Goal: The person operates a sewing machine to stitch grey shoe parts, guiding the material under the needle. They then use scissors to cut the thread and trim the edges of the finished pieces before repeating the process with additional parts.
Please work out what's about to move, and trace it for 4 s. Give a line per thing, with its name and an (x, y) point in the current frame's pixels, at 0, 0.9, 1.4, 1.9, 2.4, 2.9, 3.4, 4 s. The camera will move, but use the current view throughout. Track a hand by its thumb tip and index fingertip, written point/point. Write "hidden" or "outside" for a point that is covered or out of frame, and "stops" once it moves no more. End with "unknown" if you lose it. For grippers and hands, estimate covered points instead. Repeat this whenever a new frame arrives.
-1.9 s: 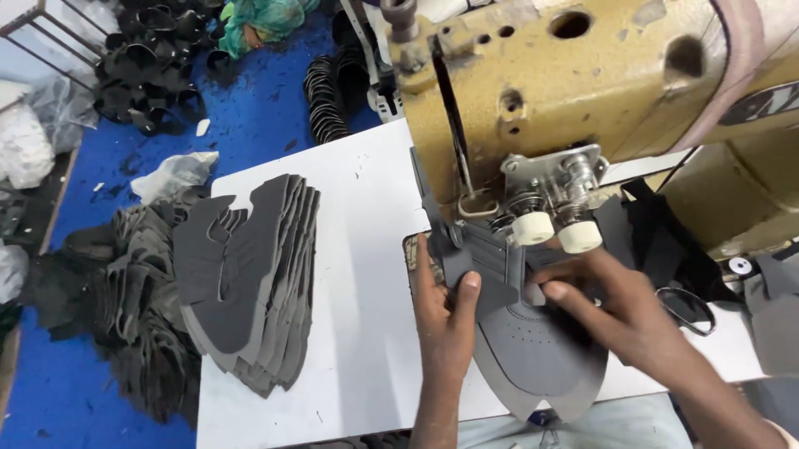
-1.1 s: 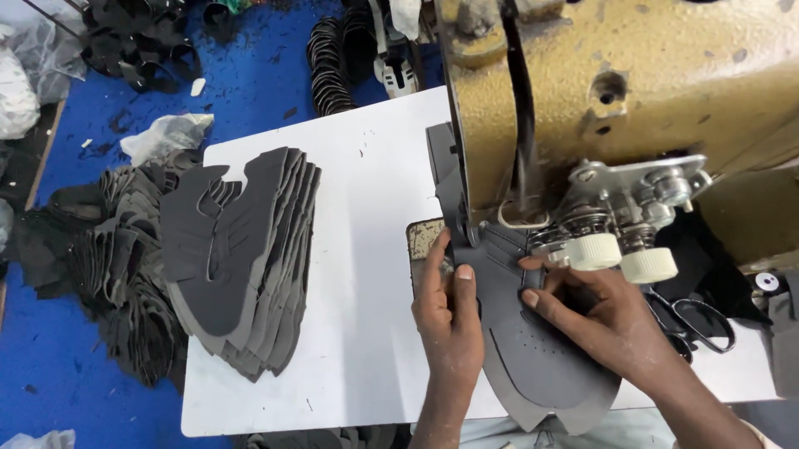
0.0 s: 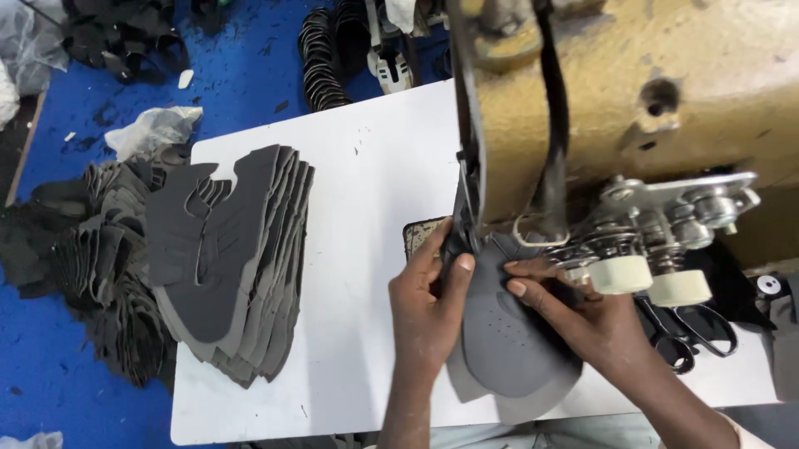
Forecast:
grey shoe upper: (512, 318) (461, 304) (461, 303) (472, 298) (486, 304) (495, 313) (513, 307) (487, 302)
left hand: (466, 258)/(449, 222) (453, 244)/(449, 207) (456, 227)/(448, 194) (460, 223)/(456, 198) (454, 237)/(451, 210) (448, 243)/(430, 239) (435, 225)/(445, 213) (441, 249)/(432, 226)
right hand: (523, 292)/(519, 274) (531, 328)/(491, 272) (531, 318)/(497, 257) (532, 314)/(505, 246) (604, 304)/(607, 261) unknown

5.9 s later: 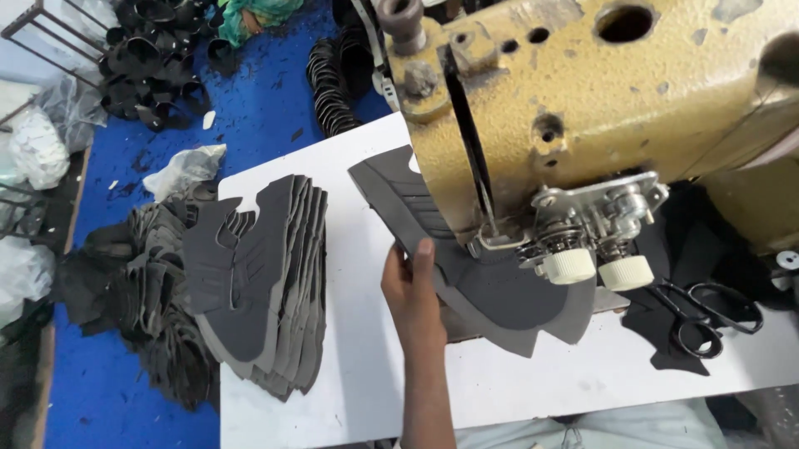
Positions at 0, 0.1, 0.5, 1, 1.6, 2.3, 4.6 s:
grey shoe upper: (481, 272) (480, 270) (445, 277) (428, 263) (423, 231) (408, 212) (427, 209)
grey shoe upper: (237, 281) (237, 281) (237, 281) (237, 281) (237, 281) (237, 281) (524, 407)
left hand: (429, 246)/(428, 239) (436, 249)/(433, 238) (470, 281)/(476, 274) (462, 277)/(468, 297) (448, 240)/(456, 248) (440, 223)/(445, 215) (442, 422)/(440, 399)

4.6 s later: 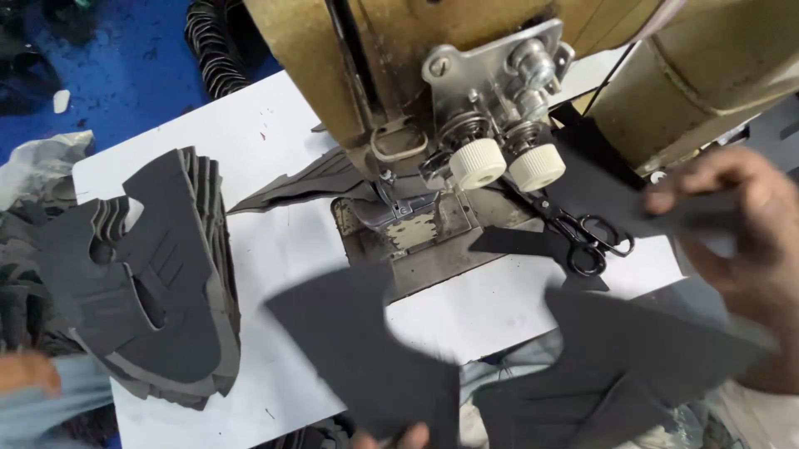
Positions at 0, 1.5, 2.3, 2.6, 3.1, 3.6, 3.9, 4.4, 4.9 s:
grey shoe upper: (456, 393) (406, 327) (415, 330) (410, 330) (407, 331) (415, 329) (419, 336) (426, 345) (421, 344)
ribbed grey side panel: (693, 215) (393, 324) (393, 333) (389, 334) (386, 332) (391, 333) (403, 332) (412, 327) (411, 327)
left hand: (376, 426)/(372, 401) (400, 373)/(412, 358) (408, 376)/(408, 367) (421, 372)/(403, 357) (422, 370)/(402, 356) (423, 372)/(401, 356) (423, 375)/(406, 358) (385, 343)/(379, 328) (378, 344)/(375, 325)
right hand: (721, 189)/(694, 196) (421, 370)/(405, 346) (446, 367)/(441, 339) (444, 366)/(438, 342) (462, 334)/(446, 322) (457, 364)/(445, 333) (455, 374)/(451, 328) (468, 368)/(464, 324) (465, 369)/(463, 323)

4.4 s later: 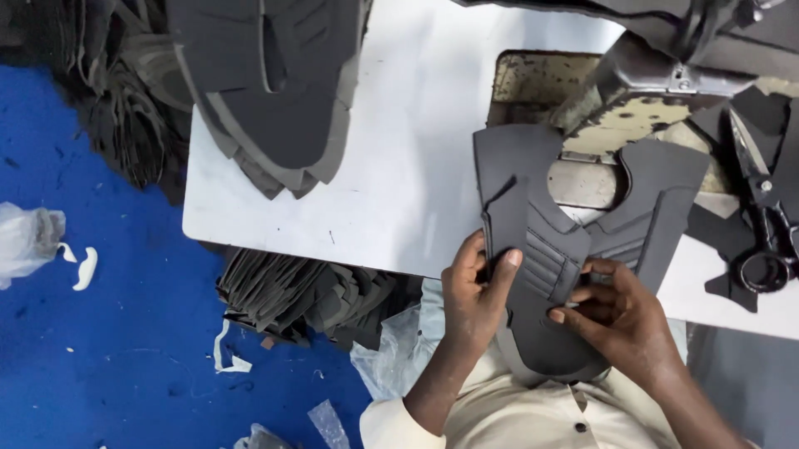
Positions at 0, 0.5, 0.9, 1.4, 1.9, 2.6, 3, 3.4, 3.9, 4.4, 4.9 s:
grey shoe upper: (572, 281) (567, 276) (565, 276) (588, 298) (630, 303) (628, 284) (641, 287) (640, 297) (625, 290) (625, 276) (624, 265)
ribbed grey side panel: (534, 249) (531, 249) (528, 251) (572, 298) (641, 315) (645, 294) (661, 274) (669, 262) (638, 248) (635, 232) (624, 218)
left hand: (516, 255)/(506, 234) (506, 251)/(500, 229) (504, 243)/(496, 227) (536, 284)/(525, 276) (599, 274)/(573, 219) (610, 262)/(596, 218) (612, 233)/(598, 194) (609, 213)/(594, 176) (622, 189)/(609, 170) (624, 160)/(576, 108) (616, 151)/(581, 108)
right hand: (564, 315)/(581, 273) (559, 315)/(578, 271) (556, 316)/(575, 273) (659, 329)/(657, 251) (655, 298)/(666, 238) (662, 266)/(632, 207) (668, 245)/(650, 180) (677, 220)/(662, 164) (648, 220)/(628, 186) (633, 213)/(634, 172) (632, 203)/(626, 169)

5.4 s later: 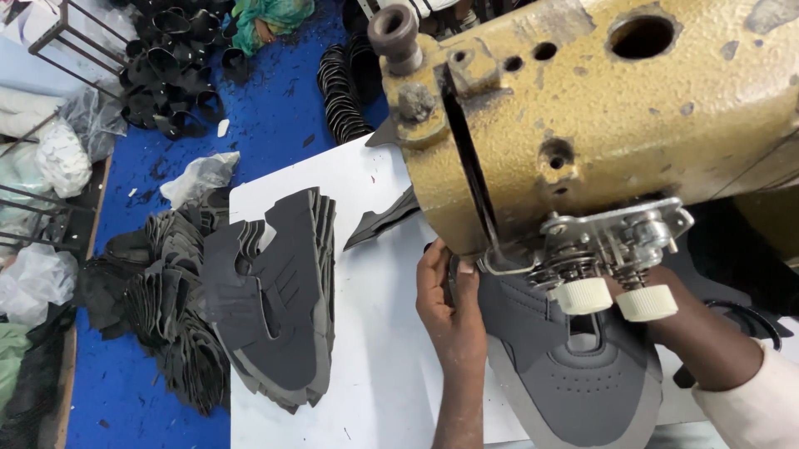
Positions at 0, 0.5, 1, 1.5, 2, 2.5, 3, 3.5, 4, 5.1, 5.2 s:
grey shoe upper: (390, 215) (390, 215) (333, 156) (264, 156) (242, 105) hidden hidden hidden hidden hidden hidden
grey shoe upper: (562, 337) (560, 331) (547, 330) (547, 330) (547, 330) (556, 315) (556, 320) (544, 313) (541, 306) (524, 328) (517, 329)
black-handled scissors: (743, 322) (743, 322) (743, 322) (588, 256) (620, 234) (711, 266) (710, 298) stops
ribbed grey side panel: (518, 303) (512, 302) (491, 301) (491, 301) (491, 301) (503, 285) (504, 276) (499, 277) (499, 265) hidden hidden
left hand: (464, 265)/(448, 239) (448, 261)/(440, 237) (354, 145)/(389, 127) (364, 139)/(361, 114) (334, 105)/(355, 76) (482, 305)/(433, 264) (483, 306)/(465, 272) (467, 295)/(460, 270) (469, 278)/(447, 258) (480, 284)/(447, 254) (477, 280)/(444, 255)
right hand: (582, 275)/(568, 245) (654, 285)/(646, 243) (729, 321)/(720, 274) (591, 251)/(613, 212) (626, 232)/(627, 198) (743, 317)/(748, 265) (555, 321)/(544, 285) (545, 311)/(547, 298) (544, 296)/(537, 279) (563, 326)/(521, 281) (565, 327)/(523, 286)

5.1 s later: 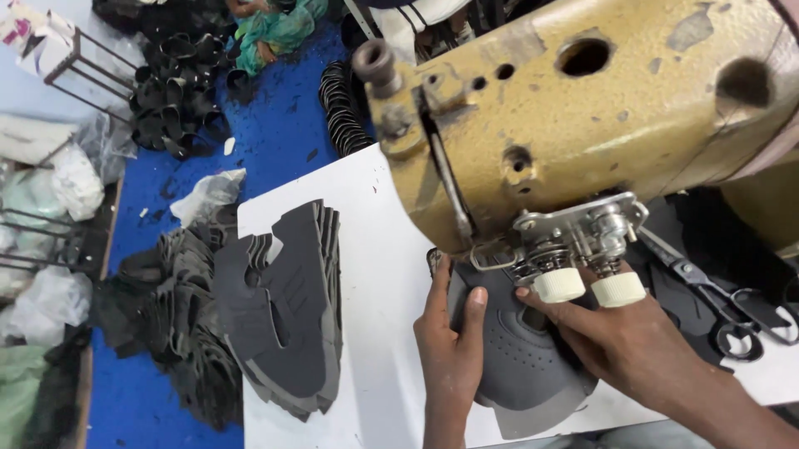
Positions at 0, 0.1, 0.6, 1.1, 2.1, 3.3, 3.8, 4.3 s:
grey shoe upper: (522, 334) (515, 335) (494, 332) (480, 323) (505, 317) (500, 298) (496, 287) (473, 272)
left hand: (477, 291)/(444, 262) (474, 288)/(441, 263) (461, 268)/(449, 279) (448, 245)/(442, 218) (454, 236)/(452, 211) (448, 278)/(441, 260) (448, 276)/(433, 258) (451, 277)/(444, 267)
right hand: (559, 331)/(516, 288) (561, 333)/(518, 292) (552, 348)/(501, 285) (546, 332)/(503, 278) (600, 339)/(569, 366) unknown

